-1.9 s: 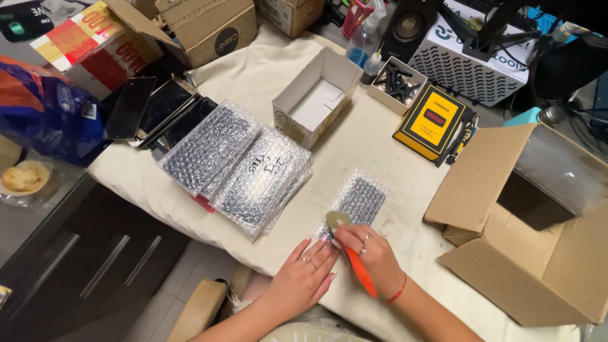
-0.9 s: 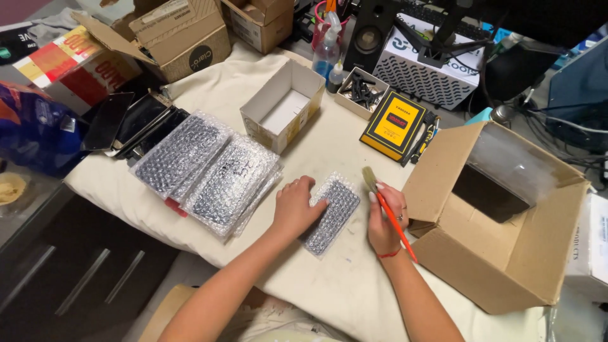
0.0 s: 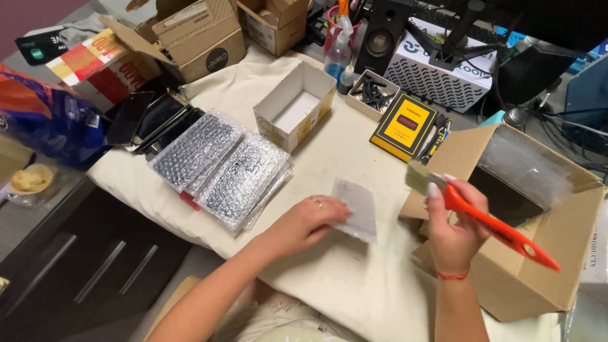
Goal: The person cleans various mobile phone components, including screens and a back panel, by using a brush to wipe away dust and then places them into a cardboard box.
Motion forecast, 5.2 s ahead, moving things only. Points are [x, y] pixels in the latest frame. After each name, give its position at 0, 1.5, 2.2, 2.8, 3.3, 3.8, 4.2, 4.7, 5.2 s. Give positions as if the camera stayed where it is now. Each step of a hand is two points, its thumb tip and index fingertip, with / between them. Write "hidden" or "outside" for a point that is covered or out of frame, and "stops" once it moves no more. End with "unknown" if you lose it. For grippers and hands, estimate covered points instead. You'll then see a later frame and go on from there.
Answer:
orange-handled paintbrush: [475, 213] [357, 191] [323, 201] [317, 226] [353, 200] [392, 191] [345, 259] [380, 164] [373, 165]
bubble-wrapped phone screen: [352, 209] [318, 200] [318, 200] [318, 200] [318, 200] [318, 200] [318, 200] [318, 200] [318, 210]
left hand: [335, 225]/[346, 223] [310, 270]/[317, 252] [310, 272]/[318, 252] [310, 269]/[318, 250] [309, 269]/[316, 252] stops
right hand: [430, 187]/[452, 179] [339, 201]/[342, 203] [307, 213]/[311, 219] [313, 228]/[311, 223] [343, 203]/[346, 199] [376, 191]/[379, 194] [335, 267]/[331, 259] [394, 178]/[397, 167] [351, 201]/[364, 189]

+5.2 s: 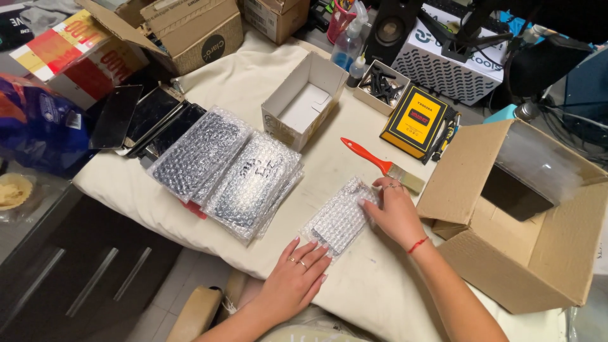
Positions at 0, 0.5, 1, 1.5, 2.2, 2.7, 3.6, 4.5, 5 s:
orange-handled paintbrush: [383, 165] [383, 165] [383, 165] [383, 165] [383, 165] [383, 165] [383, 165] [383, 165] [387, 148]
bubble-wrapped phone screen: [340, 219] [362, 268] [486, 293] [545, 213] [522, 197] [521, 193] [529, 189] stops
bubble-wrapped phone screen with handwriting: [254, 182] [254, 182] [254, 182] [254, 182] [254, 182] [254, 182] [265, 175] [305, 190] [365, 217]
left hand: [324, 278]/[330, 260] [334, 290]/[342, 273] [417, 268]/[420, 264] [491, 193]/[493, 186] [490, 164]/[498, 161] [477, 199]/[473, 184] [262, 217]/[264, 197] [283, 222]/[290, 210] [371, 262]/[368, 238]
right hand: [361, 201]/[374, 187] [372, 293]/[390, 262] [454, 320]/[457, 301] [547, 236]/[550, 228] [515, 213]/[536, 207] [543, 209]/[567, 215] [367, 232]/[371, 244] [380, 204]/[383, 186] [390, 162]/[390, 155]

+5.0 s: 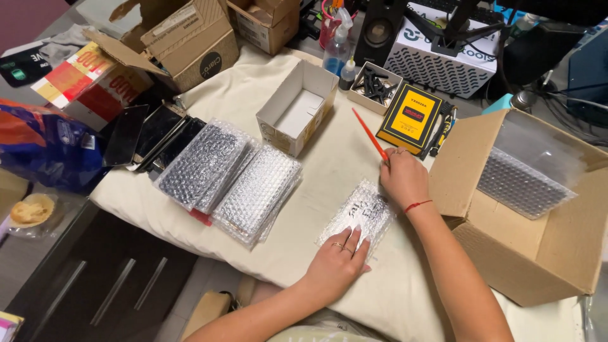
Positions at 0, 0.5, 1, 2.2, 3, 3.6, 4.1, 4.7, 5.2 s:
orange-handled paintbrush: [380, 150] [362, 212] [381, 178] [394, 245] [385, 259] [373, 222] [370, 176] [363, 200] [400, 158]
left hand: [370, 265]/[365, 241] [343, 290]/[342, 268] [342, 284]/[344, 265] [340, 282]/[343, 264] [339, 282]/[344, 263] [337, 284]/[344, 270] [339, 282]/[346, 266] [341, 282]/[348, 266] [353, 251]/[326, 215]
right hand: [385, 163]/[385, 156] [344, 227]/[348, 221] [373, 178]/[375, 173] [371, 254]/[373, 256] [363, 269]/[365, 267] [360, 222]/[364, 215] [357, 181]/[360, 179] [341, 212]/[357, 219] [374, 158]/[378, 160]

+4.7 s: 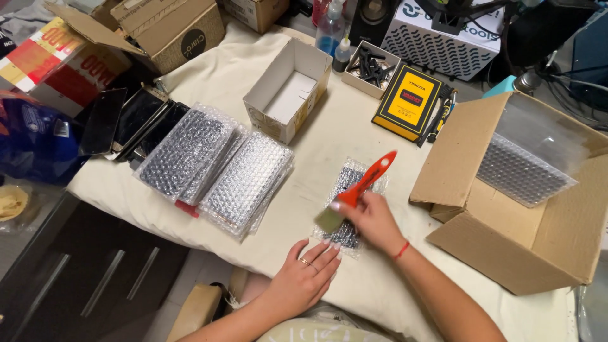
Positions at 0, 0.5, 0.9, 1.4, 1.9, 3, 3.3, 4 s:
orange-handled paintbrush: [355, 193] [395, 148] [465, 170] [424, 163] [364, 230] [370, 270] [391, 212] [352, 256]
bubble-wrapped phone screen with handwriting: [350, 206] [347, 208] [338, 205] [340, 217] stops
left hand: [332, 277]/[339, 260] [345, 245]/[317, 208] [326, 220]/[313, 218] [348, 274]/[339, 260] [320, 293]/[319, 256] [329, 306]/[331, 263] [328, 308]/[332, 265] [326, 304]/[338, 283]
right hand: [333, 205]/[349, 212] [368, 149]/[371, 150] [410, 156]/[423, 156] [382, 171]/[389, 160] [340, 248]/[358, 247] [352, 269]/[351, 269] [366, 220]/[372, 219] [328, 264]/[333, 266]

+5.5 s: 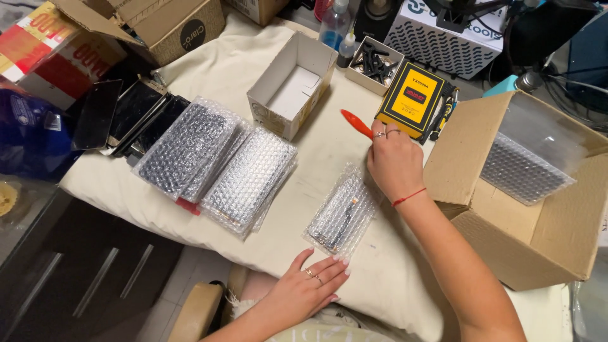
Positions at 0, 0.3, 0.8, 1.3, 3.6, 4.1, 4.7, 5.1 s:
bubble-wrapped phone screen with handwriting: [344, 211] [344, 211] [354, 225] [354, 276] [500, 165] [533, 170] stops
bubble-wrapped silvery phone panel: [248, 179] [248, 179] [248, 179] [248, 179] [248, 179] [248, 179] [256, 177] [260, 172]
left hand: [338, 295]/[347, 274] [337, 296]/[346, 274] [327, 273]/[327, 263] [315, 269]/[318, 265] [290, 258]/[291, 253] [321, 249]/[305, 217] [292, 237]/[297, 222] [263, 206]/[243, 181]
right hand: [379, 145]/[379, 133] [361, 146]/[374, 142] [351, 223]/[362, 200] [353, 275]/[368, 270] [489, 180]/[525, 159] [465, 139]/[470, 141] [283, 150]/[305, 151] [294, 144]/[302, 150]

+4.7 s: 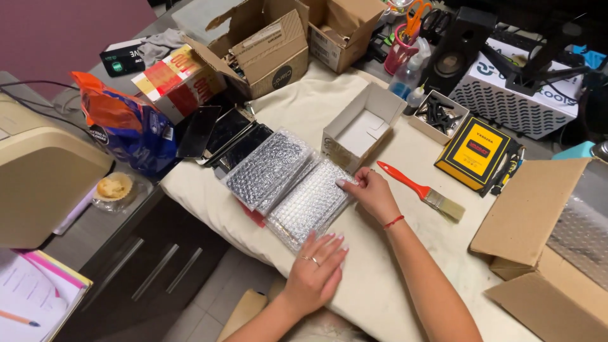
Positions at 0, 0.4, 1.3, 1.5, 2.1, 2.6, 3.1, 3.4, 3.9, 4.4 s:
orange-handled paintbrush: [421, 191] [421, 191] [421, 191] [420, 186] [439, 184] [433, 260] [428, 319] [444, 244] [420, 212] [396, 316]
bubble-wrapped silvery phone panel: [312, 202] [318, 198] [386, 240] [393, 241] stops
left hand: [339, 264]/[346, 251] [314, 230]/[301, 204] [359, 274]/[372, 266] [368, 274]/[380, 269] [372, 280]/[373, 258] stops
right hand: [338, 182]/[358, 186] [351, 178]/[357, 185] [416, 210]/[420, 208] [425, 210]/[427, 201] [434, 190]/[435, 182] [413, 248]/[414, 235] [398, 313]/[395, 298] [415, 249]/[411, 246] [419, 210]/[407, 203] [386, 298]/[380, 289]

